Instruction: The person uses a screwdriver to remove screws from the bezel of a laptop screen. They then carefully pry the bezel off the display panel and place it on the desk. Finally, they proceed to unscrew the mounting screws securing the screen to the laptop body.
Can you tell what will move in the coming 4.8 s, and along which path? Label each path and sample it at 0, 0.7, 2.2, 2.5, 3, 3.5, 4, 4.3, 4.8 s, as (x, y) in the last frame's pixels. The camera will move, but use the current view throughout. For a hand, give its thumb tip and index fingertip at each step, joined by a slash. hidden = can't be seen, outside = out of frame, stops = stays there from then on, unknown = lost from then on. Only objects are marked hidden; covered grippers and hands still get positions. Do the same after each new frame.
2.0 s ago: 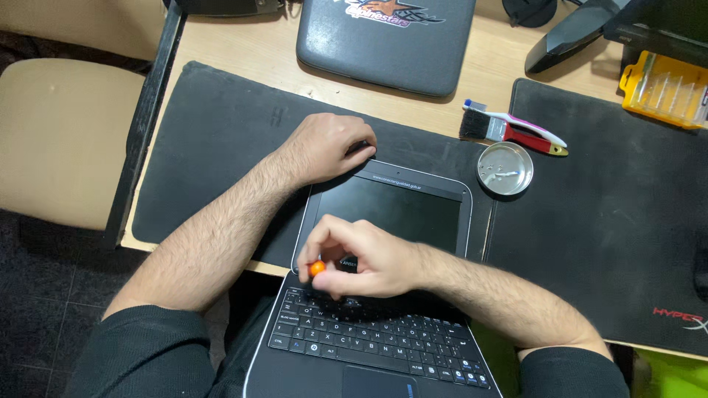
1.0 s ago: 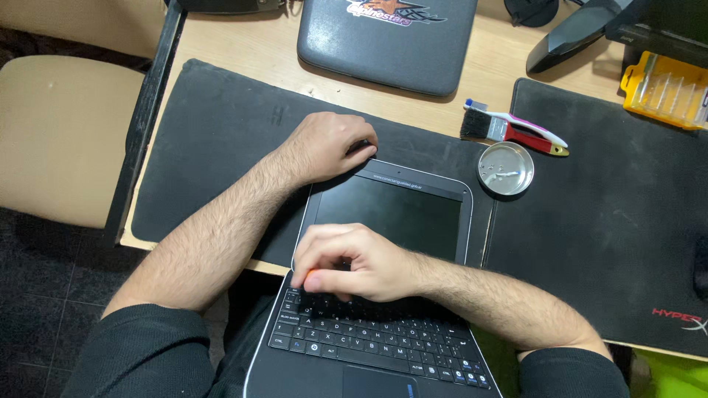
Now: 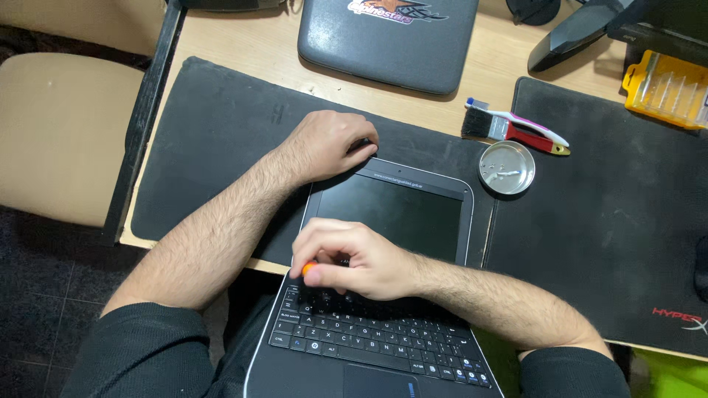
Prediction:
red and orange screwdriver: (310, 270) (308, 266) (523, 172) (565, 148) (571, 146) (533, 154) (534, 150) (554, 148) (508, 155)
open black netbook laptop: (374, 303) (374, 302) (377, 285) stops
round metal screw tin: (507, 167) (507, 167) (507, 167) (507, 167) (507, 167) (507, 167) (520, 165) (532, 162) (547, 166)
left hand: (373, 146)/(372, 141) (373, 146)/(373, 140) (329, 129)/(342, 132) (318, 133)/(339, 138) (329, 136)/(346, 136) (356, 145)/(365, 144) (374, 158)/(374, 155) (384, 169)/(384, 161) (389, 173)/(387, 162)
right hand: (303, 274)/(294, 269) (303, 265)/(292, 271) (549, 156)/(529, 156) (536, 151)/(549, 148) (552, 141)/(556, 146) (486, 188)/(514, 139) (498, 182)/(524, 154) (507, 172)/(540, 136) (486, 161)/(499, 147)

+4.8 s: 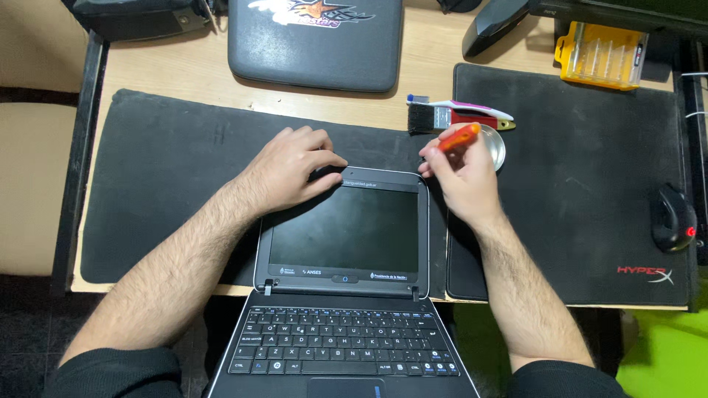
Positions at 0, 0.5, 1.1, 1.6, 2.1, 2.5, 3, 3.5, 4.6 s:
red and orange screwdriver: (451, 143) (447, 144) (450, 147) (450, 149) (449, 154) (443, 157) (446, 156) (440, 153) (414, 144)
left hand: (340, 177)/(338, 166) (340, 178)/(338, 166) (341, 178)/(337, 167) (342, 184)/(336, 167) (343, 186)/(335, 167) (344, 188)/(337, 167) (348, 189)/(354, 170) (355, 187)/(361, 169) (309, 163)/(307, 155)
right hand: (431, 151)/(442, 136) (423, 153)/(445, 143) (424, 155)/(447, 145) (424, 158)/(452, 133) (429, 173)/(453, 133) (425, 173)/(445, 143) (427, 172)/(450, 138) (427, 170)/(444, 136) (393, 164)/(417, 110)

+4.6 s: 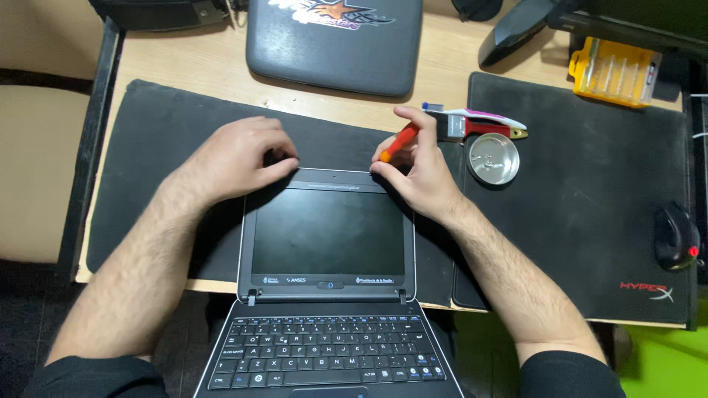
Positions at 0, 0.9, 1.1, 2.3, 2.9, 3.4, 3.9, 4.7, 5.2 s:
red and orange screwdriver: (396, 145) (370, 150) (369, 134) (372, 130) (374, 130) (326, 132) (274, 127) (265, 140) (280, 126)
left hand: (292, 169)/(289, 161) (252, 173)/(260, 170) (251, 174)/(260, 171) (252, 173)/(261, 171) (253, 174)/(260, 172) (245, 179)/(254, 170) (247, 184)/(241, 187) (243, 182)/(241, 186) (232, 179)/(241, 189)
right hand: (377, 166)/(397, 111) (361, 167)/(364, 133) (356, 162)/(360, 112) (358, 159)/(361, 105) (359, 161)/(363, 106) (313, 156)/(316, 107) (264, 152)/(258, 106) (262, 161)/(253, 129) (269, 152)/(272, 111)

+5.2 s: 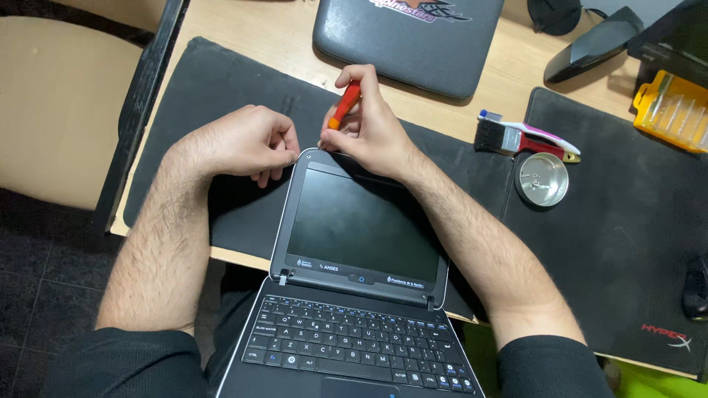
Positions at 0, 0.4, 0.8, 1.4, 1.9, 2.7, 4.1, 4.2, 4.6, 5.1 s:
red and orange screwdriver: (342, 109) (332, 120) (346, 113) (327, 130) (340, 107) (415, 126) (300, 111) (295, 111) (285, 119) (283, 111)
left hand: (282, 155)/(289, 167) (285, 155)/(288, 166) (287, 156)/(289, 167) (289, 160)/(287, 165) (298, 158)/(306, 157) (355, 169)/(325, 150) (283, 173)/(287, 171) (283, 172)/(286, 172) (281, 167)/(282, 174) (285, 166)/(276, 173)
right hand: (325, 134)/(338, 93) (323, 140)/(330, 102) (328, 135)/(346, 99) (323, 145)/(322, 116) (323, 135)/(337, 92) (394, 148)/(414, 96) (292, 140)/(274, 77) (289, 139)/(267, 78) (288, 146)/(257, 100) (288, 144)/(243, 74)

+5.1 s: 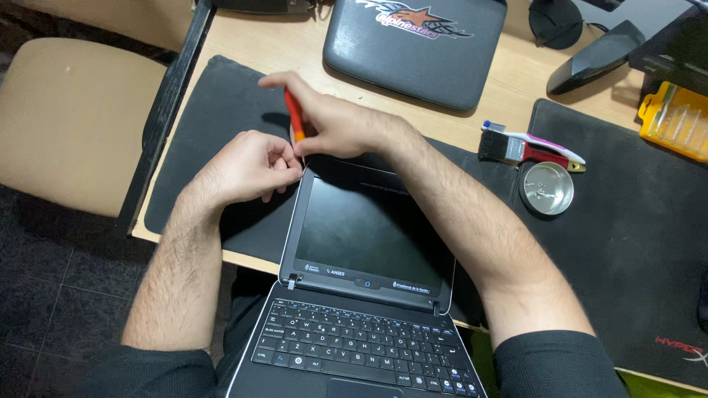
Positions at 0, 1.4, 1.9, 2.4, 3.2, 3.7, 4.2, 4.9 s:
red and orange screwdriver: (297, 123) (374, 143) (385, 133) (386, 132) (405, 127) (450, 150) (458, 152) (476, 159)
left hand: (297, 174)/(289, 181) (334, 158)/(324, 160) (331, 155)/(324, 159) (333, 155)/(326, 159) (338, 160)/(327, 159) (365, 175)/(344, 163) (418, 203)/(405, 176) (413, 202)/(405, 177)
right hand: (301, 153)/(261, 89) (363, 162)/(368, 126) (365, 153)/(382, 109) (366, 151)/(384, 107) (383, 143)/(408, 98) (425, 168)/(454, 123) (435, 173)/(457, 126) (456, 177)/(475, 134)

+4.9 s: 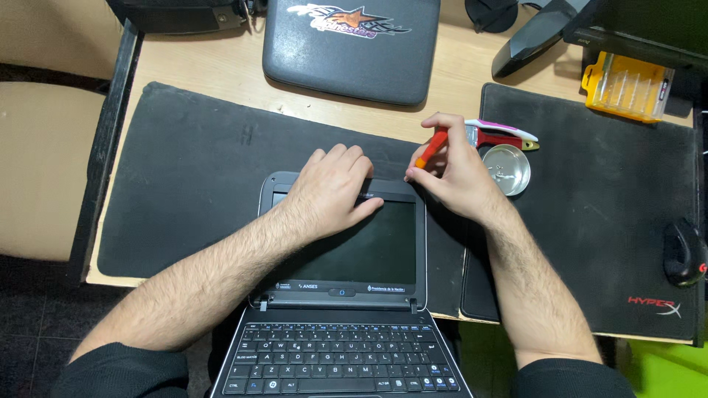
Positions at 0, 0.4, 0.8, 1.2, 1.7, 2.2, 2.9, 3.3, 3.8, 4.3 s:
red and orange screwdriver: (429, 151) (444, 156) (459, 162) (470, 189) (471, 194) (464, 196) (474, 223) (474, 226) (471, 227) (474, 255)
left hand: (375, 203)/(364, 178) (376, 203)/(363, 178) (378, 202)/(364, 177) (386, 202)/(380, 180) (394, 195)/(388, 180) (396, 192)/(391, 179) (392, 198)/(391, 179) stops
right hand: (413, 172)/(424, 127) (427, 177)/(443, 130) (432, 178)/(473, 127) (438, 195)/(481, 173) (437, 200)/(482, 179) (433, 200)/(474, 183) (439, 225)/(485, 210) (436, 227)/(483, 213) (435, 227)/(481, 213) (437, 255)/(487, 243)

